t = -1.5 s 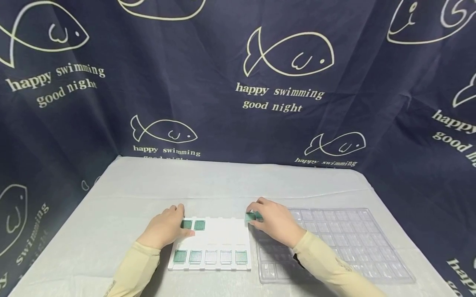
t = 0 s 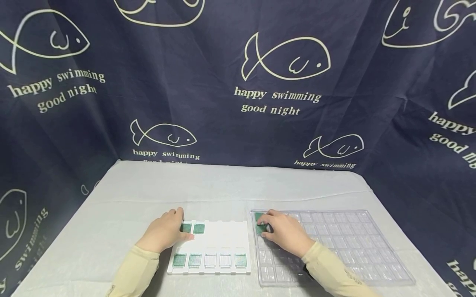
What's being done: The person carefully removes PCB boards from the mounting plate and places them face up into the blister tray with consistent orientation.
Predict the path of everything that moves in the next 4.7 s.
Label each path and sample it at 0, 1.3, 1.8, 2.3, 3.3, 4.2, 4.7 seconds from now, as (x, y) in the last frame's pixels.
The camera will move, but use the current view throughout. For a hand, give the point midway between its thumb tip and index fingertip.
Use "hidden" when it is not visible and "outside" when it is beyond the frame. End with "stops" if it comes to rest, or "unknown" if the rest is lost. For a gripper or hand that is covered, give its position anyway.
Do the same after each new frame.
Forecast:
right hand: (264, 232) (265, 231) (266, 231) (265, 231) (258, 222) (236, 217) (225, 219)

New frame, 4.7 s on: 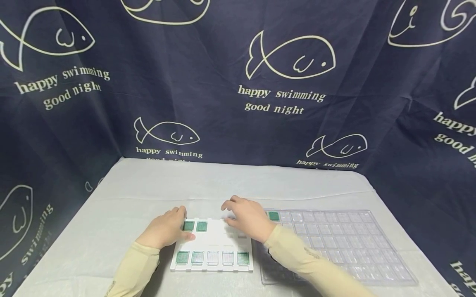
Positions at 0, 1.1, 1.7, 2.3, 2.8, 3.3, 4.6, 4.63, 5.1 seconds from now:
small green square PCB: (202, 226) (201, 225) (202, 225) (202, 225) (203, 225) (203, 225) (209, 225) (209, 225) (214, 223)
right hand: (228, 217) (203, 227) (204, 228) (204, 229) (206, 227) (206, 227) (211, 228) (211, 228) (216, 226)

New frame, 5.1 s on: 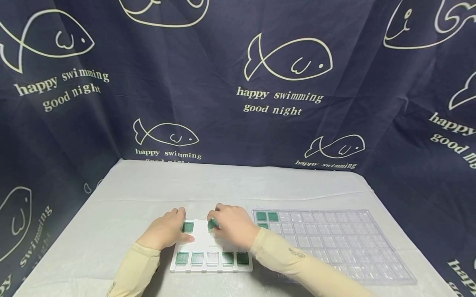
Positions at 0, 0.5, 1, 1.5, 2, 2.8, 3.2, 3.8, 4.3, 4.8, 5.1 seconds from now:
small green square PCB: (213, 224) (222, 222) (232, 219) (247, 216) (256, 217) (272, 223) (274, 225) stops
right hand: (216, 227) (224, 225) (235, 220) (249, 219) (257, 219) (274, 225) (277, 228) stops

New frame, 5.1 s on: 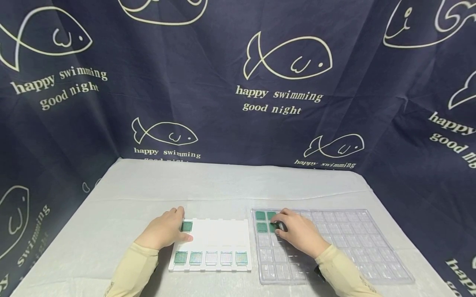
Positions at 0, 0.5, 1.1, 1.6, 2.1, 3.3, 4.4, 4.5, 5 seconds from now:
right hand: (277, 229) (275, 228) (269, 225) (259, 219) (238, 215) (193, 225) (188, 229) stops

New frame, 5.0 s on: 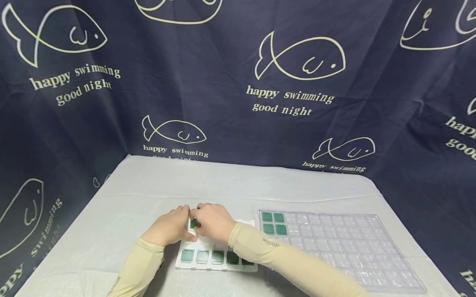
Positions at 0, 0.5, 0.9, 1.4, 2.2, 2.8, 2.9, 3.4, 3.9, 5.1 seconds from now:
small green square PCB: (194, 223) (196, 223) (196, 223) (198, 222) (208, 220) (215, 219) (217, 219) (228, 218) (236, 219) (260, 222)
right hand: (197, 227) (200, 227) (199, 226) (203, 225) (211, 224) (218, 222) (220, 222) (231, 221) (239, 223) (261, 226)

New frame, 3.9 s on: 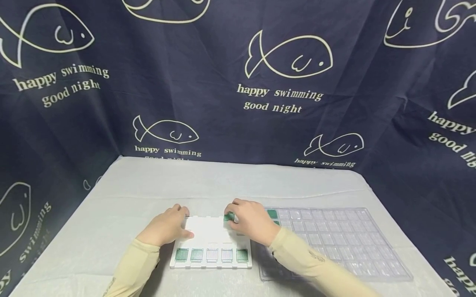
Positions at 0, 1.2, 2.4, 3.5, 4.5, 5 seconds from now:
small green square PCB: (229, 217) (253, 219) (264, 235) stops
right hand: (232, 220) (254, 223) (267, 238) stops

